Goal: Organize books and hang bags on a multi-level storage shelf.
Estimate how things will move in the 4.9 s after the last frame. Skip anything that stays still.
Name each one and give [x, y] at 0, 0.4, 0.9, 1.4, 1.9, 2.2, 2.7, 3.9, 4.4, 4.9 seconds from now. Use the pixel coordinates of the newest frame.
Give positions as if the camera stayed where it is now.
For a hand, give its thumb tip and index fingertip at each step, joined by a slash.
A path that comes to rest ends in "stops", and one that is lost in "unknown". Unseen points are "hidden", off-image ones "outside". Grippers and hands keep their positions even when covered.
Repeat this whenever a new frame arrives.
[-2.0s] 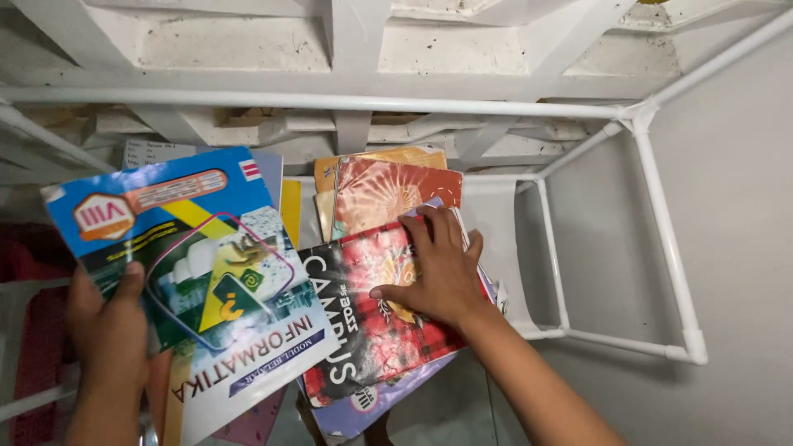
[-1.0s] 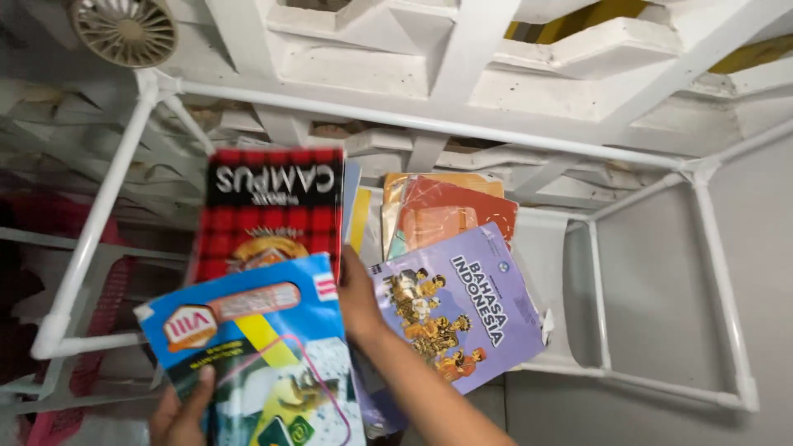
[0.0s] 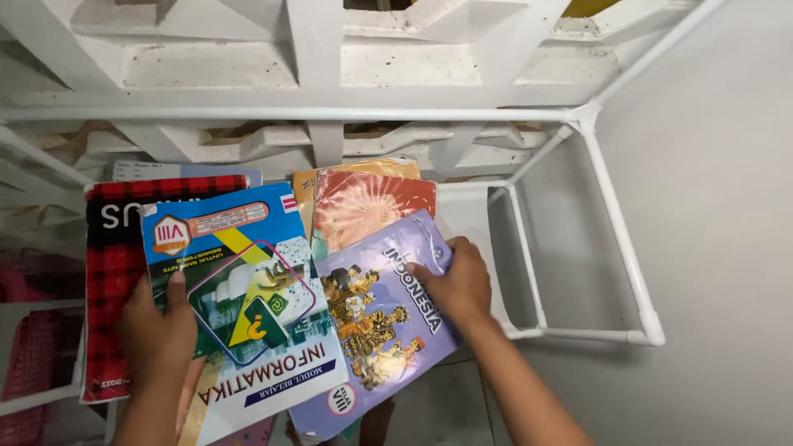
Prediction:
blue Informatika textbook: [245, 310] [254, 306] [258, 304] [382, 234] [404, 223] [468, 161] stops
purple Bahasa Indonesia textbook: [378, 320] [388, 318] [392, 323] [569, 320] [603, 358] [432, 323] [361, 301] [425, 244] [481, 253] [504, 259]
red and teal Journey notebook: [369, 213] [369, 213] [382, 218] [611, 188] [696, 188] [495, 156] [368, 205] [339, 256] [339, 256] [367, 258]
orange Ilmu Pengetahuan Sosial textbook: [372, 167] [372, 167] [371, 171] [704, 131] [550, 146] [479, 153] [385, 162] [377, 247] stops
left hand: [181, 274]/[176, 273] [182, 286]/[173, 281] [185, 284]/[175, 279] [315, 206]/[305, 195] [354, 213]/[334, 194] [321, 215]/[330, 211] [281, 276]/[281, 263] [363, 223]/[374, 202] [410, 223]/[415, 203] [368, 272]/[307, 235]
right hand: [407, 268]/[448, 245] [420, 272]/[445, 261] [425, 279]/[417, 270] [622, 307]/[620, 293] [739, 341]/[718, 286] [549, 283]/[525, 252] [433, 256]/[429, 244] [481, 259]/[445, 261] [531, 246]/[503, 240] [545, 255]/[545, 245]

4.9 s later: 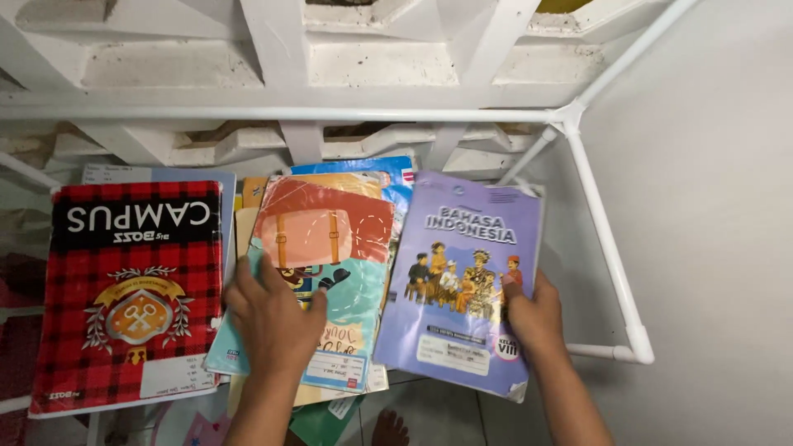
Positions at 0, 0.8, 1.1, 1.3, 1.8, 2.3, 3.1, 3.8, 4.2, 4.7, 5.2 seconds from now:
purple Bahasa Indonesia textbook: [461, 282] [462, 279] [463, 278] [464, 274] [462, 277] [462, 281] [192, 308] [248, 289] [439, 278] [442, 283] [455, 275]
red and teal Journey notebook: [312, 282] [316, 278] [210, 291] [119, 291] [55, 272] [199, 285] [97, 287] [80, 311] [147, 296] stops
orange Ilmu Pengetahuan Sosial textbook: [253, 191] [253, 191] [253, 191] [253, 191] [253, 191] [253, 191] [253, 191] [253, 191] [253, 191] [324, 285] [343, 299]
left hand: [321, 296]/[257, 258] [254, 249]/[238, 236] [93, 257]/[98, 266] [42, 308]/[45, 315] [342, 413]/[335, 418] [145, 289]/[140, 305] [111, 316]/[76, 318] [116, 288]/[73, 265] [308, 297]/[270, 250] [331, 280]/[280, 252] [293, 267]/[283, 268]
right hand: [505, 278]/[507, 268] [506, 275]/[504, 270] [507, 273]/[505, 267] [507, 274]/[504, 266] [504, 275]/[502, 267] [504, 278]/[500, 270] [244, 279]/[248, 270] [296, 268]/[306, 259] [474, 257]/[469, 255] [476, 272]/[473, 269] [489, 266]/[488, 255]

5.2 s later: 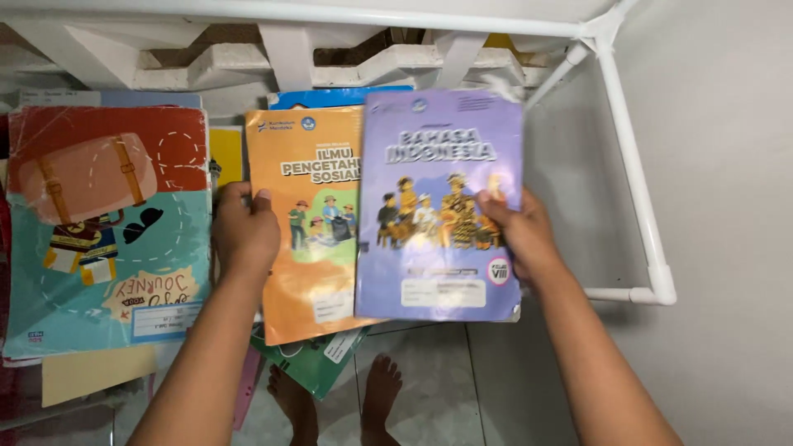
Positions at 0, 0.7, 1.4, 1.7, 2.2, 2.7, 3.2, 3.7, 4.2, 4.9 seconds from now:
blue Informatika textbook: [335, 98] [335, 98] [289, 98] [326, 67] [341, 35] outside hidden hidden hidden hidden
purple Bahasa Indonesia textbook: [440, 208] [390, 199] [371, 195] [368, 195] [368, 145] [369, 120] [365, 111] [350, 98] [372, 125] [367, 166]
left hand: [263, 192]/[253, 192] [343, 192]/[309, 163] [333, 171]/[295, 164] [336, 174]/[317, 157] [303, 138]/[287, 94] [313, 118]/[292, 61] [309, 76]/[272, 37] [277, 82]/outside [300, 92]/[247, 32] [292, 118]/[274, 81]
right hand: [478, 199]/[478, 188] [418, 187]/[452, 173] [409, 180]/[431, 158] [404, 173]/[440, 144] [430, 157]/[420, 136] [435, 134]/[445, 98] [446, 94]/[447, 68] [445, 86]/[472, 27] [440, 67]/[457, 40] [422, 111]/[431, 99]

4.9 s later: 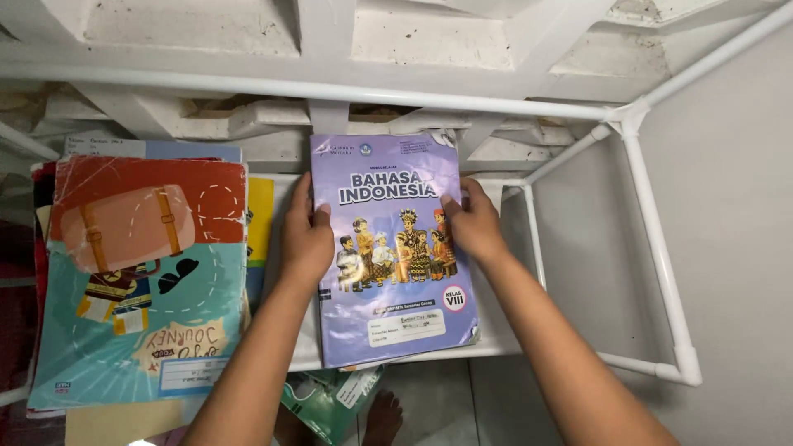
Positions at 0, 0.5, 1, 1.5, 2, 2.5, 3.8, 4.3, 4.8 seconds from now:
red plaid Campus notebook: [43, 204] [43, 204] [43, 204] [76, 192] [208, 164] [140, 163] [98, 205] [75, 198] [79, 179]
red and teal Journey notebook: [143, 279] [149, 275] [167, 275] [188, 280] [218, 294] [160, 294] [183, 255] [135, 277] [152, 261]
light blue Adventures book: [155, 150] [155, 150] [155, 150] [174, 155] [172, 153] [87, 137] [94, 192] [77, 186] [80, 168]
left hand: [327, 207]/[312, 174] [145, 272]/[76, 247] [118, 290]/[47, 274] [139, 272]/[70, 259] [149, 274]/[134, 241] [99, 287]/[79, 249] [123, 291]/[88, 250] [84, 282]/outside [111, 270]/[53, 209]
right hand: [442, 198]/[448, 185] [318, 263]/[340, 225] [270, 295]/[289, 248] [224, 267]/[243, 267] [261, 287]/[261, 276] [217, 287]/[246, 238] [222, 278]/[241, 241] [178, 265]/[198, 208] [184, 256]/[211, 199]

